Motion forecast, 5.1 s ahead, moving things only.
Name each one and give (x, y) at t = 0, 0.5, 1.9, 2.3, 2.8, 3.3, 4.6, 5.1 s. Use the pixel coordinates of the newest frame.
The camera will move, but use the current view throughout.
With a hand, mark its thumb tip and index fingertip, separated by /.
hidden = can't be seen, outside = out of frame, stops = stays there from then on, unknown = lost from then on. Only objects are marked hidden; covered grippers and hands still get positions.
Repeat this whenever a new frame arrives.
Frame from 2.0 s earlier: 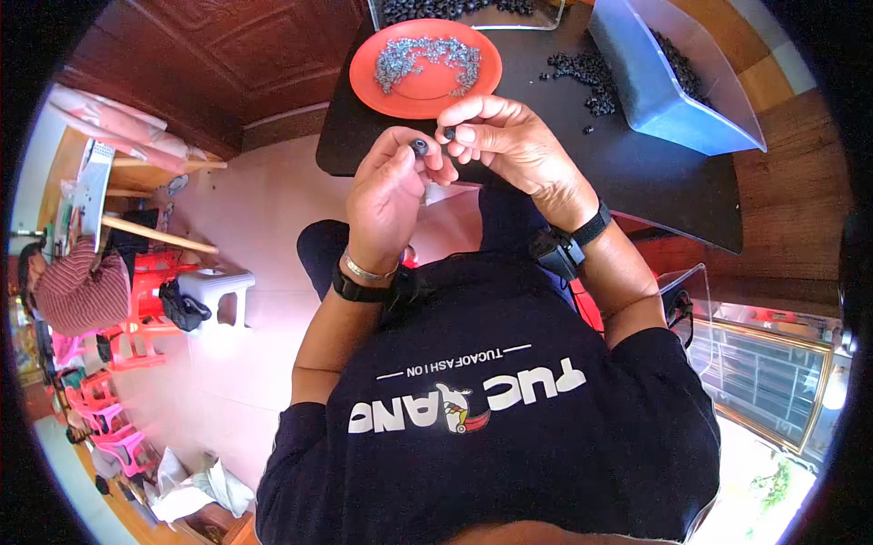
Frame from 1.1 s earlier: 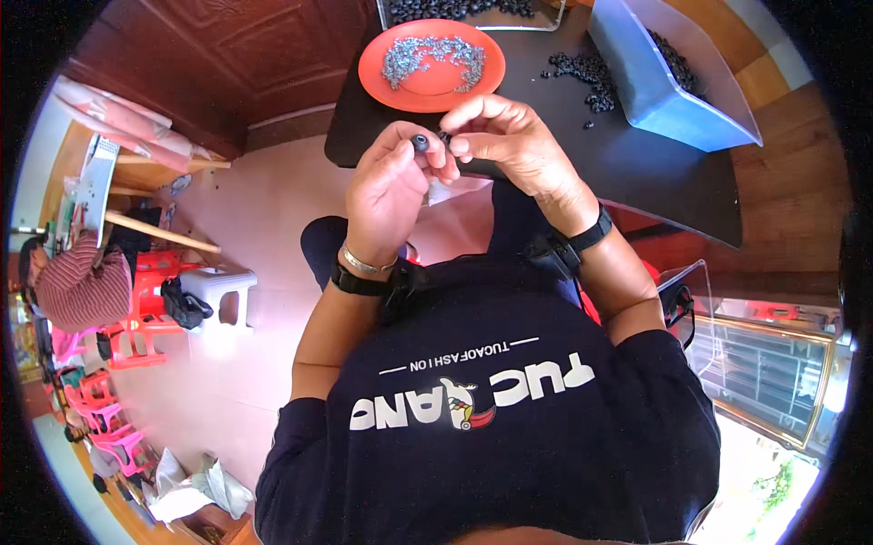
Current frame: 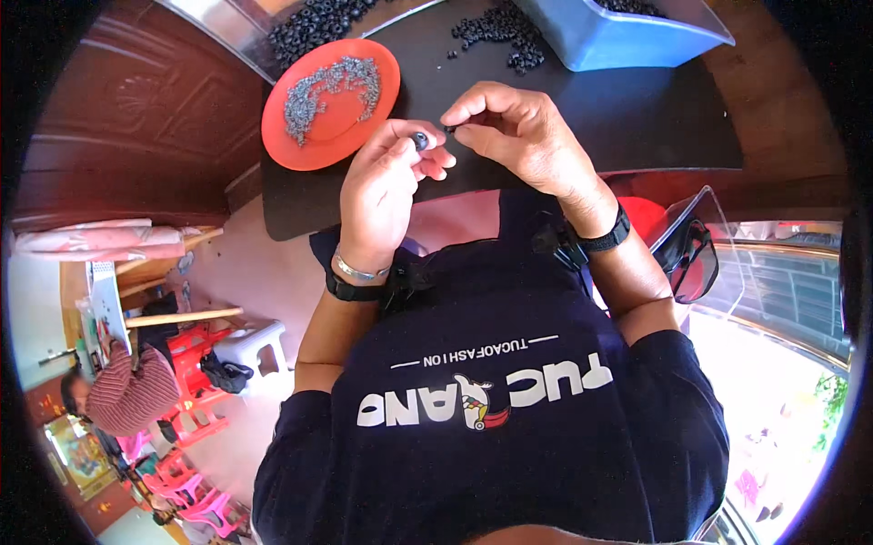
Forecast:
black plastic housing: (419, 140) (428, 167) (400, 179) (401, 178) (407, 176) (409, 166) (419, 167) (422, 168)
small black plastic insert: (449, 129) (439, 153) (421, 168) (421, 166) (425, 154) (414, 157) hidden hidden
left hand: (394, 137)/(425, 138) (412, 164)/(438, 166) (384, 182)/(412, 177) (385, 182)/(410, 173) (389, 182)/(414, 171) (383, 173)/(415, 155) (398, 163)/(427, 157) (396, 162)/(426, 153)
right hand: (463, 134)/(445, 122) (447, 156)/(436, 148) (428, 178)/(416, 164) (431, 172)/(418, 161) (436, 154)/(420, 145) (427, 159)/(412, 149) (426, 185)/(415, 152) (432, 176)/(417, 149)

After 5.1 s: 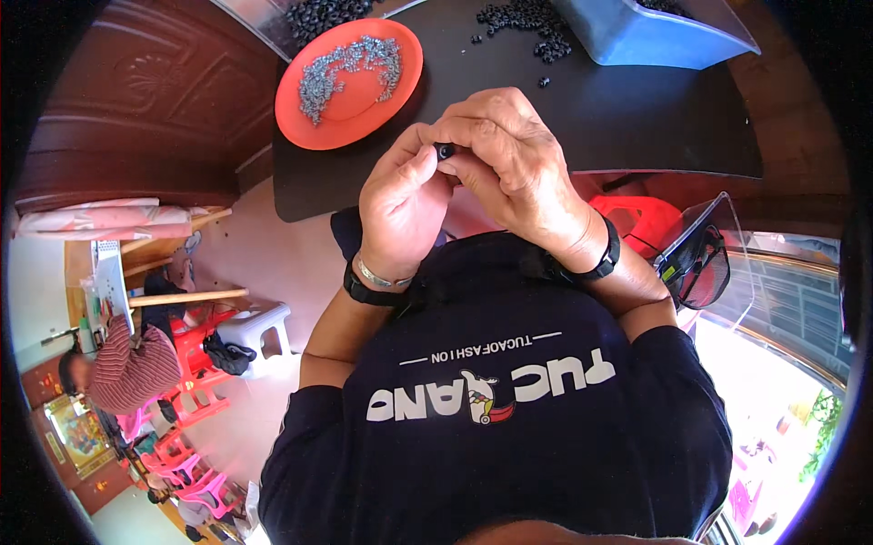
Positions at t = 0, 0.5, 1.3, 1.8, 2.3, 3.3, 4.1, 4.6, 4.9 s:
black plastic housing: (445, 151) (432, 144) (443, 151) (455, 157) (470, 119) hidden hidden hidden hidden
left hand: (418, 144)/(449, 137) (406, 147)/(439, 139) (418, 144)/(452, 145) (433, 150)/(462, 147) (415, 146)/(449, 146) (394, 147)/(416, 151) (386, 146)/(409, 151) (384, 150)/(410, 153) (381, 155)/(408, 158)
right hand: (454, 161)/(441, 132) (442, 175)/(430, 105) (442, 170)/(446, 134) (450, 168)/(450, 141) (486, 127)/(480, 97) (658, 25)/outside unknown

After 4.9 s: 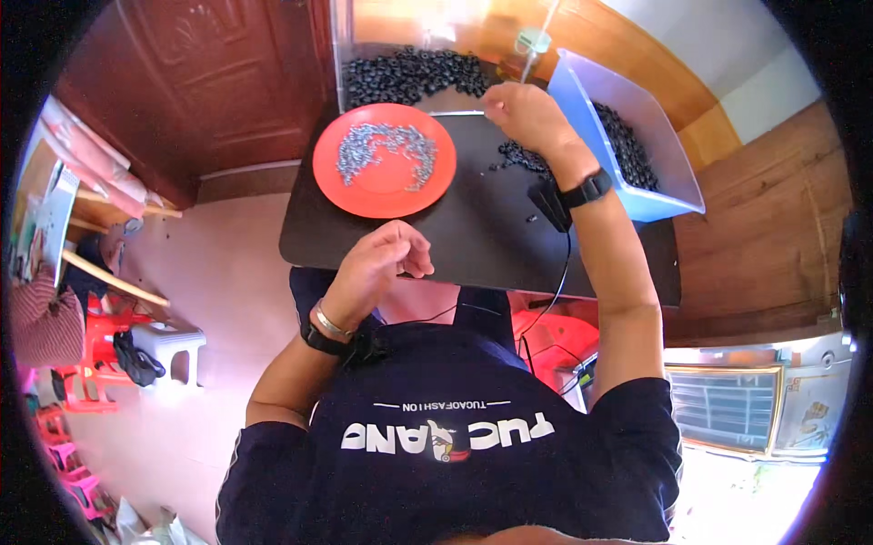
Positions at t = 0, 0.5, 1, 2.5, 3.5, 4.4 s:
handful of black plastic parts: (423, 71) (398, 81) (463, 120) (488, 139) stops
black plastic housing: hidden hidden hidden (451, 216) (445, 227) (433, 259)
left hand: (404, 239)/(420, 249) (378, 240)/(399, 242) (375, 235)/(394, 239) (434, 210)/(454, 201) (428, 219)/(448, 221) (260, 381)/(264, 381)
right hand: (491, 110)/(489, 101) (392, 94)/(387, 71) (438, 108)/(427, 91) (447, 232)/(446, 198) (448, 238)/(448, 218) (440, 262)/(433, 250)

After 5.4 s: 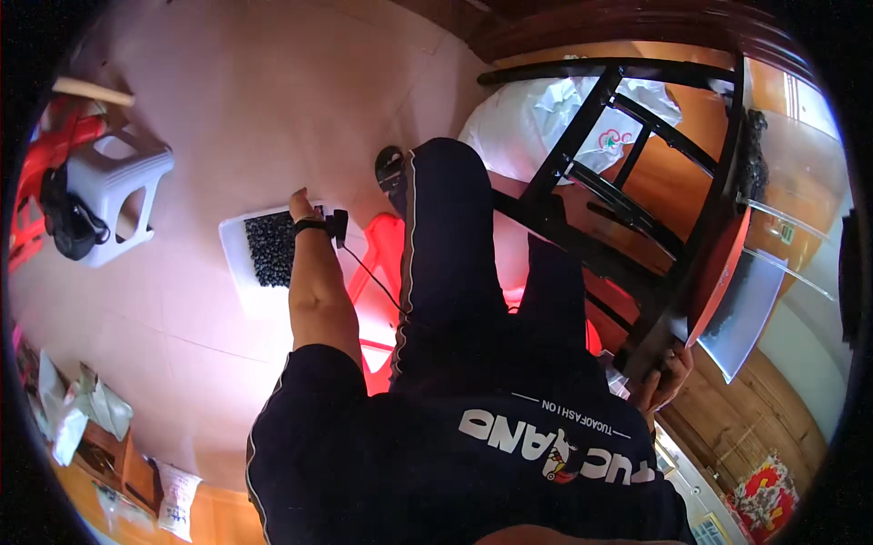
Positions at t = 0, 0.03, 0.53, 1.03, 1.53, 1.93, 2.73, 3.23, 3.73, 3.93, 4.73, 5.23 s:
black plastic housing: hidden hidden hidden hidden hidden hidden (686, 376) (692, 387) (688, 384) (680, 385) (683, 338) (680, 339)
white plastic tub of black parts: (273, 253) (274, 252) (327, 156) (336, 136) (420, 77) (420, 77) hidden hidden hidden hidden hidden hidden
left hand: (301, 186)/(302, 186) (302, 184)/(303, 184) (377, 130)/(380, 134) (294, 182)/(295, 178) (363, 137)/(366, 130) (356, 133)/(364, 129) (690, 400)/(691, 367) (692, 394)/(691, 372) (685, 388)/(687, 365) (682, 386)/(680, 372) (686, 347)/(680, 330) (681, 348)/(678, 331)
right hand: (657, 372)/(670, 353) (656, 374)/(670, 355) (652, 387)/(664, 370) (652, 387)/(665, 370) (653, 385)/(665, 365) (648, 377)/(660, 357) (672, 375)/(695, 382) (680, 386)/(704, 394) (677, 388)/(698, 395) (670, 387)/(691, 393) (697, 221)/(699, 209) (718, 245)/(719, 231)

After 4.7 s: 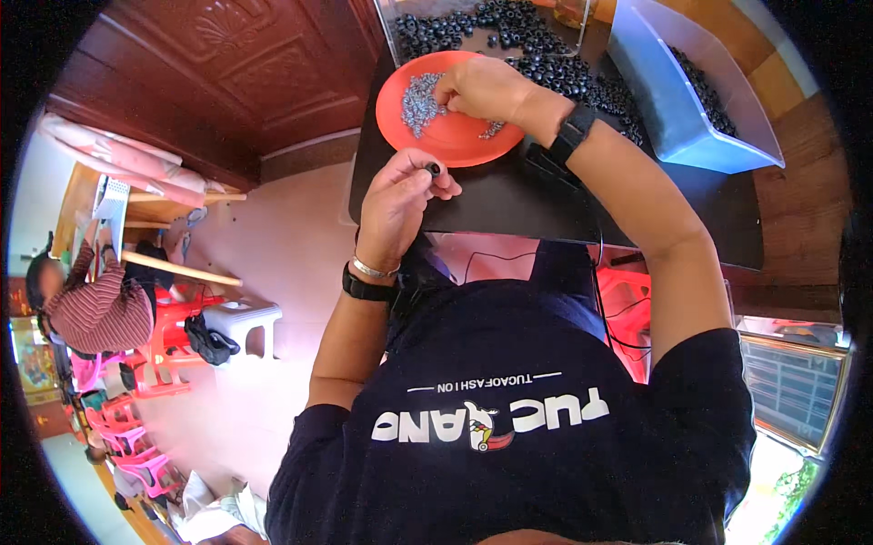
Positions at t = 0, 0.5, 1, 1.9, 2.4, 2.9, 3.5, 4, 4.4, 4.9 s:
black plastic housing: (432, 169) (436, 172) (436, 173) (467, 148) (479, 145) (484, 152) (485, 157) (480, 171) (461, 169) (492, 175)
tiny metal spring: hidden hidden hidden (484, 106) (491, 137) hidden hidden hidden hidden hidden
left hand: (424, 171)/(437, 168) (427, 175)/(441, 170) (426, 174)/(442, 170) (457, 150)/(475, 148) (473, 147)/(485, 151) (473, 152)/(493, 155) (469, 155)/(488, 150) (458, 165)/(489, 160) (445, 169)/(470, 171) (475, 169)/(497, 177)
right hand: (456, 106)/(448, 100) (489, 89)/(479, 84) (480, 96)/(473, 91) (494, 106)/(478, 103) (499, 142)/(481, 140) (504, 161)/(494, 147) (496, 170)/(489, 147) (495, 179)/(480, 163) (579, 151)/(572, 133) (618, 168)/(614, 157)

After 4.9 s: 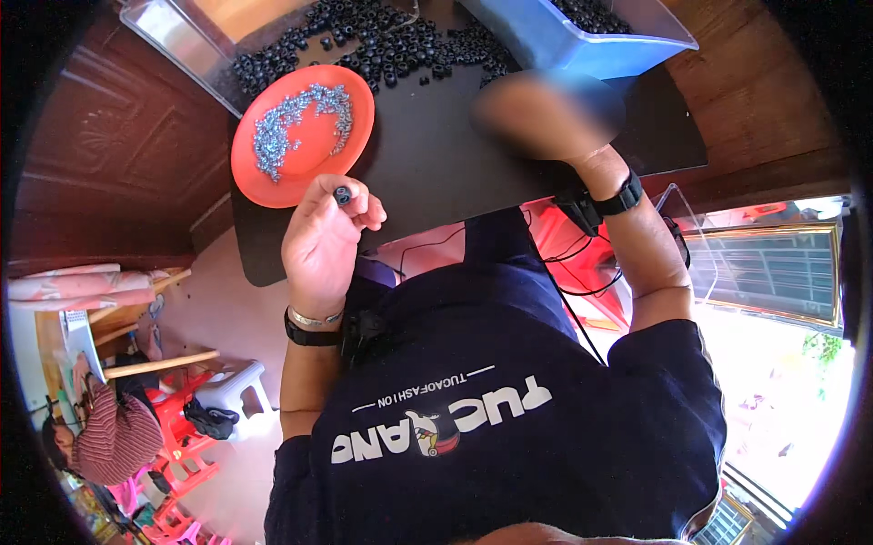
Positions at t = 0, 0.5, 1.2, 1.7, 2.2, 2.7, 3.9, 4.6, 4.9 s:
black plastic housing: (342, 195) (367, 189) (358, 188) (361, 191) (356, 183) (358, 181) (355, 183) hidden hidden
small black plastic insert: hidden (400, 149) (369, 168) (363, 184) hidden hidden hidden hidden hidden
left hand: (321, 199)/(349, 193) (343, 193)/(375, 185) (335, 192)/(366, 182) (344, 195)/(366, 188) (337, 186)/(365, 168) (334, 182)/(368, 155) (332, 186)/(353, 181) (352, 180)/(388, 162) (343, 179)/(379, 164)
right hand: (499, 117)/(490, 107) (410, 155)/(394, 142) (383, 170)/(367, 159) (376, 188)/(364, 178) (376, 195)/(352, 169) (366, 198)/(350, 168) (361, 203)/(346, 160) (380, 199)/(366, 170) (488, 69)/(498, 29)

